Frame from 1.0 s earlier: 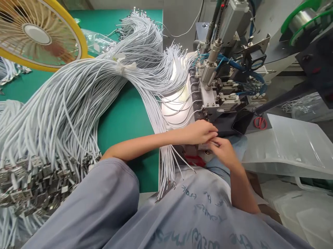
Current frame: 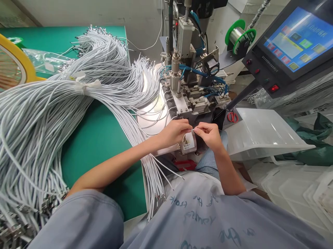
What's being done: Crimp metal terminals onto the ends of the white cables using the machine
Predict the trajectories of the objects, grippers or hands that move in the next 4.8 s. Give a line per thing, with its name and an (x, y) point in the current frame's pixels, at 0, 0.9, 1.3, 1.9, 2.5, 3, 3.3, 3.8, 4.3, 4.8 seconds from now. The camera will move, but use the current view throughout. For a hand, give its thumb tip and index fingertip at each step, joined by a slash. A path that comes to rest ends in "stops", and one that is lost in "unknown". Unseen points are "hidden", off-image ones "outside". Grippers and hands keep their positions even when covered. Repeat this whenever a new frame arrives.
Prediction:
white cable: (191, 130) (188, 127) (184, 123) (183, 124) (182, 123) (182, 123) (181, 126) (181, 127) (172, 122) (171, 121)
left hand: (188, 129)/(192, 133) (186, 129)/(187, 132) (178, 127)/(181, 130) (179, 128)/(183, 128) (180, 128)/(183, 128) (180, 128)/(183, 129) (174, 129)/(174, 133) (173, 130)/(173, 133) (169, 125)/(171, 125) (170, 123)/(172, 123)
right hand: (193, 130)/(194, 135) (192, 124)/(190, 129) (188, 123)/(188, 126) (188, 123)/(188, 126) (188, 121)/(186, 123) (187, 123)/(189, 125) (188, 122)/(190, 127) (192, 121)/(192, 125) (160, 164)/(157, 166) (149, 152)/(149, 154)

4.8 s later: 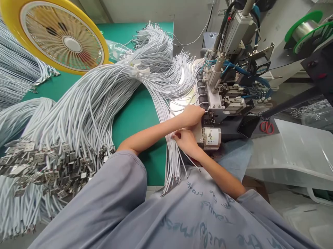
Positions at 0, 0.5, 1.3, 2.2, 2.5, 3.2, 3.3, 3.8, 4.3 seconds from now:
white cable: (203, 111) (191, 116) (191, 116) (191, 116) (191, 116) hidden hidden hidden hidden
white cable: (174, 136) (212, 144) (224, 127) (221, 126) (220, 125) (213, 119) stops
left hand: (198, 114)/(199, 115) (229, 142)/(229, 141) (224, 128)/(225, 131) (225, 128)/(221, 132) (218, 121)/(213, 126) (207, 120)/(208, 124) (206, 119)/(207, 123) (204, 121)/(209, 123) (205, 122)/(208, 123)
right hand: (174, 135)/(173, 137) (200, 143)/(197, 142) (227, 125)/(227, 129) (225, 126)/(221, 126) (225, 126)/(221, 131) (221, 119)/(217, 120) (218, 119)/(215, 120) (216, 118)/(214, 120) (215, 116)/(215, 120)

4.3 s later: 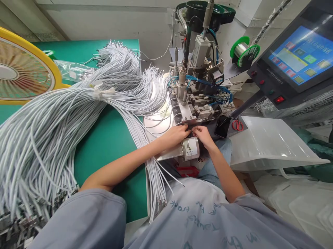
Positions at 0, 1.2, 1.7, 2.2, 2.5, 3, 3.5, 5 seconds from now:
white cable: (189, 131) (163, 139) (163, 139) (163, 139) (163, 139) (163, 139) (163, 139) hidden
white cable: hidden hidden hidden hidden hidden hidden (169, 173) (196, 139)
bunch of white cable ends: (150, 90) (146, 93) (145, 85) (134, 73) (135, 72) (139, 81) (142, 81) (149, 88)
left hand: (183, 135)/(187, 134) (161, 102)/(158, 97) (161, 84)/(157, 79) (155, 77)/(152, 73) (156, 82)/(153, 78) (156, 95)/(159, 90) (155, 95)/(159, 90) (195, 140)/(197, 142)
right hand: (190, 128)/(192, 131) (188, 141)/(187, 145) (187, 140)/(187, 146) (188, 140)/(187, 146) (187, 140)/(185, 146) (187, 141)/(186, 146) (167, 165)/(168, 171) (196, 139)/(196, 138)

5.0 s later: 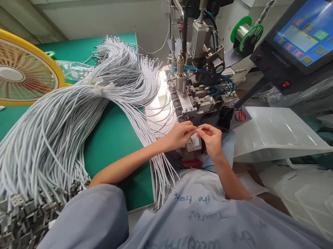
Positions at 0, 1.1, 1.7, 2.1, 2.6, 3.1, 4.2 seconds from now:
white cable: (196, 130) (195, 129) (193, 124) (191, 123) (191, 124) (191, 123) (184, 123)
left hand: (196, 131)/(198, 133) (191, 129)/(190, 134) (187, 128)/(190, 129) (186, 126)/(188, 128) (185, 127)/(189, 126) (185, 127)/(189, 126) (177, 126)/(179, 130)
right hand: (196, 130)/(197, 129) (196, 128)/(196, 134) (197, 122)/(194, 126) (193, 122)/(193, 124) (193, 122)/(194, 124) (193, 123)/(193, 124) (201, 121)/(202, 127)

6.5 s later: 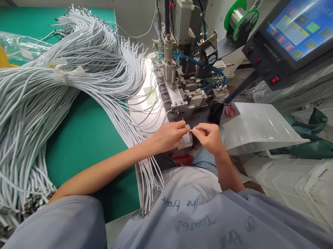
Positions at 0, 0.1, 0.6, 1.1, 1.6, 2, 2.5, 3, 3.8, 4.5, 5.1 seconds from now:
white cable: (190, 130) (189, 131) (183, 120) (182, 120) (181, 120) (178, 121) (170, 113) (155, 125) (155, 125) (155, 125) hidden
white cable: hidden hidden hidden hidden hidden hidden (154, 161) (179, 148) (188, 126) stops
left hand: (183, 131)/(187, 136) (182, 130)/(185, 135) (177, 124)/(176, 128) (174, 122)/(181, 121) (174, 124)/(180, 121) (168, 125)/(168, 128) (163, 120)/(167, 118) (192, 136)/(191, 135) (184, 128)/(190, 131) (181, 127)/(188, 131) (177, 127)/(182, 131)
right hand: (192, 130)/(194, 138) (192, 129)/(195, 137) (190, 120)/(187, 120) (184, 117)/(183, 120) (184, 117)/(183, 119) (182, 115)/(186, 121) (154, 167)/(153, 168) (169, 151)/(165, 150) (191, 125)/(188, 127) (189, 125)/(189, 130) (189, 123)/(189, 131)

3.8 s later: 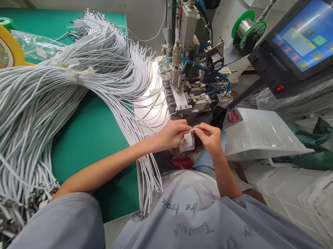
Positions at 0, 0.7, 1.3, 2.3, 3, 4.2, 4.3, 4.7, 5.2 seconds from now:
white cable: (192, 129) (192, 129) (189, 128) (189, 124) (185, 122) stops
left hand: (187, 131)/(193, 135) (185, 130)/(191, 135) (180, 130)/(185, 134) (185, 127)/(189, 131) (178, 125)/(181, 127) (178, 126)/(181, 125) stops
right hand: (194, 129)/(192, 130) (192, 128)/(192, 133) (193, 126)/(192, 134) (196, 123)/(194, 124) (188, 122)/(188, 123) (185, 121)/(187, 123) (186, 121)/(187, 123) (188, 118)/(186, 119) (189, 120)/(187, 120)

